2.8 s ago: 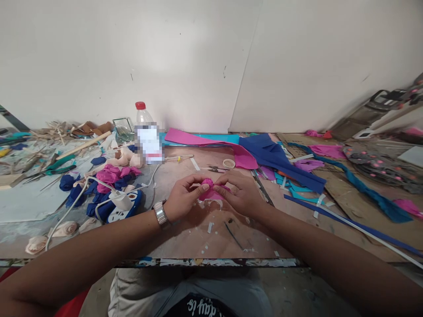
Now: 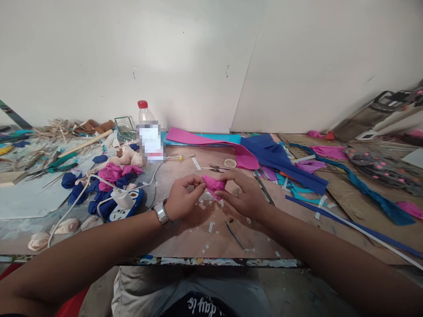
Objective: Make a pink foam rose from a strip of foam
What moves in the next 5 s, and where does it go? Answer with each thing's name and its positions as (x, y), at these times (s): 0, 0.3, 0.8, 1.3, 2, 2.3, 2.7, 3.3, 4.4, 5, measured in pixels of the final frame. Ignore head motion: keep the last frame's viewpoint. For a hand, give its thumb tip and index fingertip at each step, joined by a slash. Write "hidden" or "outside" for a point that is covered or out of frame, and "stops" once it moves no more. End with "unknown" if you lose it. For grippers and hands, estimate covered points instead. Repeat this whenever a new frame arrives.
left hand: (206, 183)/(206, 188) (208, 180)/(206, 185) (215, 187)/(211, 192) (215, 193)/(205, 194) (213, 191)/(217, 186) (213, 192)/(214, 182) (213, 191)/(214, 181) (211, 188)/(213, 184) (209, 185)/(213, 184) (210, 187)/(212, 177)
right hand: (215, 191)/(218, 183) (220, 181)/(219, 178) (215, 194)/(221, 184) (216, 187)/(222, 183) (212, 194)/(210, 185) (212, 194)/(209, 184) (213, 192)/(216, 185) (212, 189)/(216, 190) (216, 187)/(218, 191) (213, 189)/(213, 180)

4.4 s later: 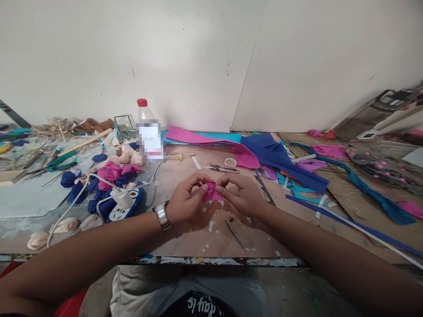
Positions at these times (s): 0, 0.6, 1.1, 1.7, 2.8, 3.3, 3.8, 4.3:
pink foam rose: (211, 190) (211, 190) (211, 186) (215, 185) (215, 182) (217, 182) (211, 187) (211, 189)
left hand: (209, 184)/(213, 183) (210, 186)/(212, 176) (213, 187)/(217, 178) (205, 192)/(202, 189) (211, 191)/(209, 180) (213, 188)/(209, 188) (218, 193)/(221, 188) (217, 196)/(216, 198)
right hand: (216, 186)/(218, 190) (214, 188)/(213, 179) (216, 186)/(214, 179) (222, 181)/(218, 177) (220, 178)/(218, 177) (221, 177)/(219, 176) (215, 189)/(216, 184) (212, 191)/(217, 188)

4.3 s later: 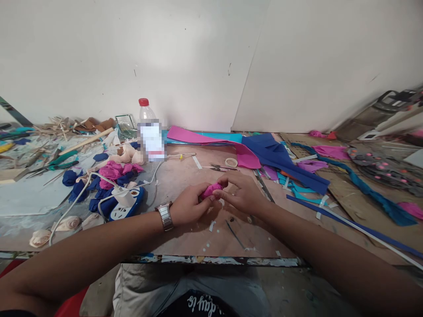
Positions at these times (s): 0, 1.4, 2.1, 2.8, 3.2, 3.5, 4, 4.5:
left hand: (218, 196)/(217, 198) (220, 196)/(216, 204) (218, 190)/(217, 198) (217, 189)/(218, 193) (215, 188)/(216, 193) (215, 184)/(211, 192) (215, 184)/(214, 190) (214, 191)/(217, 194)
right hand: (213, 191)/(218, 188) (214, 188)/(215, 187) (214, 188)/(212, 179) (213, 186)/(212, 186) (213, 185)/(214, 183) (216, 184)/(218, 176) (215, 190)/(209, 186) (215, 187)/(218, 188)

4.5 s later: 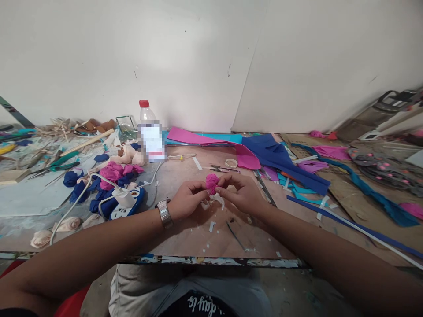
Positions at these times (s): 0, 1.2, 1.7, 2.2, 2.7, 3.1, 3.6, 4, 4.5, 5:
left hand: (214, 192)/(216, 194) (215, 186)/(212, 191) (215, 185)/(215, 192) (218, 188)/(216, 191) (216, 190)/(214, 192) (216, 189)/(211, 191) (216, 188)/(214, 192) (211, 182)/(210, 192) (211, 181)/(209, 192) (205, 180)/(208, 193)
right hand: (215, 188)/(218, 188) (215, 191)/(210, 184) (215, 190)/(213, 189) (216, 189)/(212, 190) (214, 188)/(216, 179) (215, 190)/(212, 177) (214, 190)/(213, 176) (216, 192)/(216, 184) (214, 191)/(215, 184) (214, 191)/(211, 179)

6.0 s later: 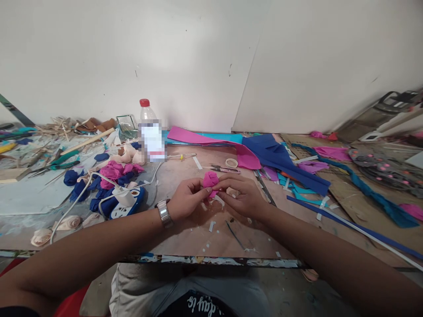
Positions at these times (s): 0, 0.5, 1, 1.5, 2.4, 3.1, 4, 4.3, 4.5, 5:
left hand: (217, 187)/(213, 194) (219, 196)/(216, 200) (214, 193)/(218, 181) (217, 191)/(214, 183) (215, 187)/(217, 183) (219, 195)/(216, 186) (216, 188)/(214, 183) (214, 185)/(210, 180) (211, 181)/(208, 178) (210, 180)/(205, 176)
right hand: (217, 191)/(214, 191) (214, 194)/(218, 196) (215, 193)/(220, 198) (214, 194)/(215, 192) (217, 189)/(217, 188) (215, 189)/(217, 189) (214, 186)/(211, 184) (215, 185)/(213, 183) (216, 188)/(215, 189) (217, 194)/(208, 193)

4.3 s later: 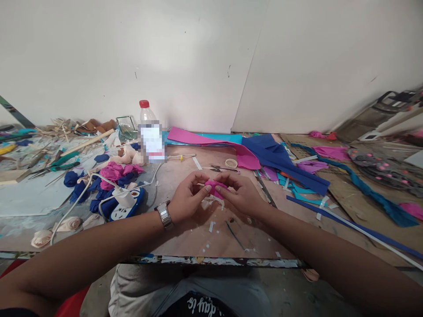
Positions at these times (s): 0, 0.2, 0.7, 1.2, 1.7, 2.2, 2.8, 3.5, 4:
right hand: (215, 185)/(212, 184) (216, 189)/(214, 189) (216, 194)/(207, 193) (214, 193)/(210, 193) (216, 187)/(210, 183) (220, 186)/(212, 181) (223, 187)/(211, 184) (222, 186)/(212, 184) (221, 187)/(212, 174)

